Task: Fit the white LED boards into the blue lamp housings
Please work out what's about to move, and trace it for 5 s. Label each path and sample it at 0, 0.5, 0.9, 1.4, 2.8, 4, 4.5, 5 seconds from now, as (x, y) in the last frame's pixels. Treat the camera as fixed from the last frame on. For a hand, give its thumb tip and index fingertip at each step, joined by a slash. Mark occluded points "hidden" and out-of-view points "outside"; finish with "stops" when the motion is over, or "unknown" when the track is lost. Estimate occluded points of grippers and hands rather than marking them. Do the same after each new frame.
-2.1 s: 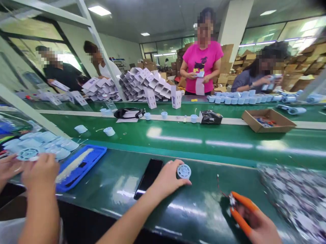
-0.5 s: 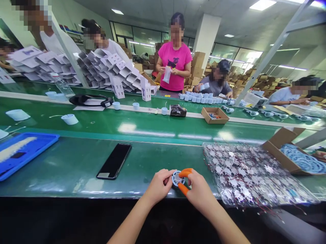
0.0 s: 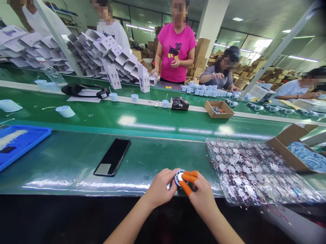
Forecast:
light blue lamp housing: (180, 178) (180, 180) (181, 182) (202, 208) (179, 122) stops
light blue lamp housing: (65, 111) (65, 111) (65, 111) (65, 111) (65, 111) (65, 111) (65, 111) (97, 112)
white LED board with wires: (180, 176) (180, 179) (181, 181) (198, 220) (180, 120) stops
white LED board with wires: hidden hidden hidden hidden hidden (178, 172) (184, 164) (183, 162)
left hand: (175, 183)/(183, 173) (181, 187)/(184, 177) (182, 188)/(183, 179) (191, 209)/(197, 195) (181, 164)/(177, 155) (175, 176)/(177, 174) (109, 114)/(105, 111) (103, 111)/(90, 110)
right hand: (183, 183)/(181, 177) (182, 180)/(179, 174) (182, 181)/(180, 174) (189, 225)/(205, 183) (244, 160)/(244, 157) (181, 182)/(181, 172) (183, 169)/(186, 161) (183, 168)/(185, 164)

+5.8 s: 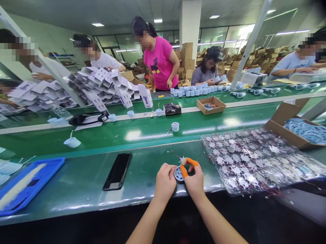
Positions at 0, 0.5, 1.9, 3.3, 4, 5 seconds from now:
white LED board with wires: (183, 161) (189, 168) (183, 185) (188, 186) (183, 173) (179, 174)
left hand: (173, 169)/(178, 169) (177, 177)/(180, 176) (177, 186)/(180, 193) (178, 217)/(185, 221) (172, 173)/(175, 170) (174, 175)/(180, 169)
right hand: (184, 167)/(186, 161) (189, 176)/(190, 165) (190, 188)/(184, 177) (194, 191)/(189, 181) (186, 179)/(186, 174) (183, 176)/(179, 175)

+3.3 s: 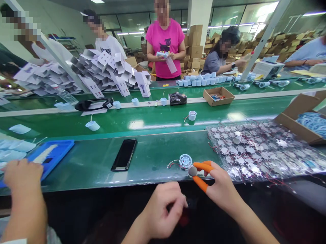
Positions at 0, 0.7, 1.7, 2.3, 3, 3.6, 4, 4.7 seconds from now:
light blue lamp housing: (185, 162) (184, 162) (182, 161) (185, 160) (187, 161) (168, 121) (195, 117) (195, 117)
white LED board with wires: (193, 171) (187, 160) (183, 160) (185, 159) (188, 161) (193, 136) (198, 114) (198, 114)
white LED board with wires: hidden hidden hidden hidden (238, 139) (219, 140) (215, 138) (234, 136)
white LED board with wires: hidden hidden hidden hidden hidden hidden (214, 144) (212, 150)
left hand: (183, 196)/(190, 200) (177, 159)/(180, 156) (178, 161)/(183, 156) (183, 163)/(177, 149) (193, 171)/(191, 154) (172, 126)/(171, 118) (215, 142)/(213, 135) (218, 144)/(215, 144)
right hand: (198, 176)/(194, 167) (190, 165)/(189, 161) (187, 162)/(183, 161) (231, 138)/(230, 134) (239, 143)/(239, 140) (219, 139)/(218, 138) (218, 133)/(218, 131) (239, 135)/(239, 133)

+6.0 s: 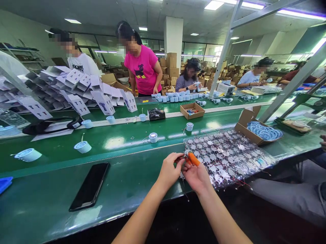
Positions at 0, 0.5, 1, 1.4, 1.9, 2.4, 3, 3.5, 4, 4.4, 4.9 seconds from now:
light blue lamp housing: (83, 146) (83, 146) (83, 146) (83, 146) (83, 146) (83, 146) (83, 146) (83, 146) (126, 162) (140, 167) (160, 185)
white LED board with wires: (186, 155) (167, 168) (166, 169) (165, 170) (166, 171) (166, 173) (166, 176) (170, 171) (182, 171) (172, 171) (162, 171)
left hand: (183, 160)/(186, 156) (163, 167)/(165, 171) (164, 169)/(165, 172) (164, 171)/(166, 172) (165, 172)/(167, 173) (164, 175)/(166, 174) (164, 176)/(165, 177) (162, 167)/(165, 165) unknown
right hand: (191, 156)/(190, 157) (170, 178)/(175, 166) (167, 178)/(170, 167) (170, 175)/(167, 165) (167, 174)/(168, 167) (168, 180)/(169, 169) (166, 184)/(167, 172) (168, 180)/(171, 170) (183, 176)/(180, 166) (173, 181)/(174, 166) (159, 179)/(163, 171)

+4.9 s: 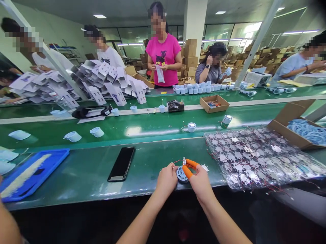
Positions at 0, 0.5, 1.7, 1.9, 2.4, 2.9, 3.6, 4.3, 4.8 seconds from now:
light blue lamp housing: (182, 174) (184, 176) (184, 176) (183, 175) (184, 174) (183, 174) (181, 176) (180, 176) (179, 189)
white LED board with wires: (184, 161) (182, 168) (179, 174) (182, 175) (180, 171) (178, 171) (176, 172) (174, 173) (171, 197)
left hand: (175, 167)/(177, 173) (177, 169)/(179, 172) (178, 172)/(183, 173) (176, 170)/(180, 171) (178, 173)/(185, 168) (179, 178)/(184, 168) (188, 183)/(184, 175) (188, 181)/(184, 171) (183, 197)/(180, 179)
right hand: (182, 168)/(184, 161) (186, 175)/(185, 169) (189, 179)/(188, 180) (192, 180)/(187, 175) (187, 177)/(185, 173) (185, 176)/(184, 173) unknown

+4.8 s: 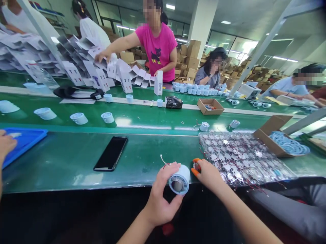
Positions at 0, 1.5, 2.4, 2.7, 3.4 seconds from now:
light blue lamp housing: (179, 180) (166, 118) stops
light blue lamp housing: (107, 117) (153, 129) (179, 163) stops
white LED board with wires: (177, 185) (166, 116) stops
white LED board with wires: (195, 165) (190, 163) (175, 156) (176, 156) (178, 162)
left hand: (178, 190)/(178, 171) (147, 136)/(146, 127) (167, 161)/(170, 160) (165, 162)/(170, 162) (169, 162)/(172, 160)
right hand: (194, 169)/(194, 166) (193, 169)/(192, 163) (178, 161)/(178, 156) (178, 160)/(179, 155) (183, 167)/(178, 163)

